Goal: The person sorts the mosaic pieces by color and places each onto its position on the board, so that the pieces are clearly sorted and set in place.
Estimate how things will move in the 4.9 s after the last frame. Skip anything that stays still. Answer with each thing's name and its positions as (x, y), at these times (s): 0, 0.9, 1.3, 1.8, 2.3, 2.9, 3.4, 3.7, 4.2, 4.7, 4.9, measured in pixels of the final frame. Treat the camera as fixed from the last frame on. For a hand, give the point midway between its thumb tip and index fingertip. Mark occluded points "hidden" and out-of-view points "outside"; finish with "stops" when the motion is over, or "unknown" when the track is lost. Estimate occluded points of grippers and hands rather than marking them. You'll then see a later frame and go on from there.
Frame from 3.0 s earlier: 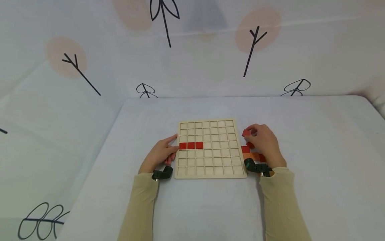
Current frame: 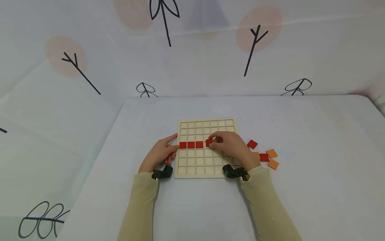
right hand: (215, 143) (215, 144) (215, 145) (215, 145) (215, 143) (224, 137) (238, 134) (243, 134) (254, 137) (257, 145) (258, 146)

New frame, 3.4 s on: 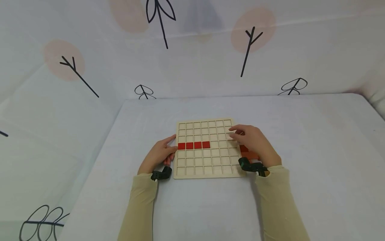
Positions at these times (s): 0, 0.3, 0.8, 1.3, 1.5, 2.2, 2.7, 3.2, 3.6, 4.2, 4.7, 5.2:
red square mosaic tile: (250, 144) (250, 144) (250, 144) (250, 143) (250, 143) (249, 140) (248, 136) (246, 133) (239, 134) (228, 136) (220, 140) (217, 143)
right hand: (235, 134) (241, 134) (251, 137) (255, 144) (255, 145) (254, 140) (253, 137) (250, 135) (244, 135) (233, 138) (225, 141) (222, 145)

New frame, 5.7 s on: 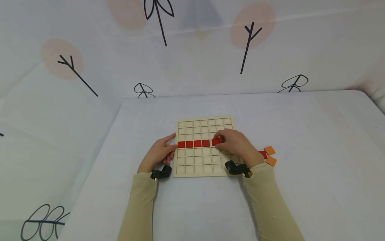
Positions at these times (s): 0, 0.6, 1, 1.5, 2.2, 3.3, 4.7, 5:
right hand: (221, 144) (220, 144) (220, 144) (220, 143) (217, 138) (244, 141) (249, 148) (248, 148)

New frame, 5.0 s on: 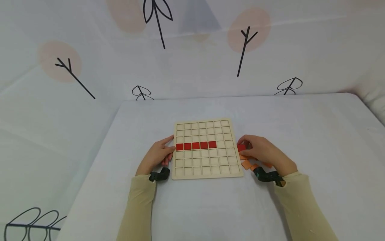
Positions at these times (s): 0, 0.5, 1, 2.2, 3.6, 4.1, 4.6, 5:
red square mosaic tile: (241, 147) (242, 144) (244, 139) (237, 140) (233, 140) (229, 140) (225, 143) (222, 143)
right hand: (246, 149) (247, 146) (247, 141) (241, 142) (238, 141) (233, 140) (230, 142) (228, 143)

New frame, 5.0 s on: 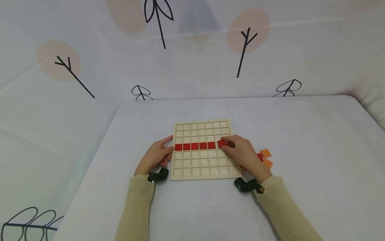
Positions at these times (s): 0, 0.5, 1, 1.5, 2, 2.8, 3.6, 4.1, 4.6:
right hand: (227, 144) (227, 144) (227, 145) (227, 144) (226, 144) (242, 141) (254, 146) (261, 150) (264, 155)

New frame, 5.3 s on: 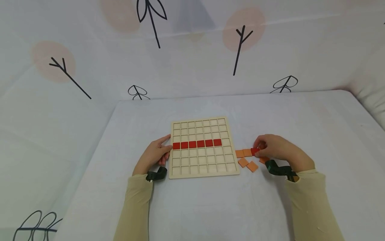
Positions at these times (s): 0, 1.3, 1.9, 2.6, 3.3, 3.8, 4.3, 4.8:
red square mosaic tile: (255, 151) (253, 140) (246, 137) (238, 137) (232, 139) (229, 141) stops
right hand: (261, 153) (258, 142) (250, 137) (244, 136) (237, 139) (234, 142) stops

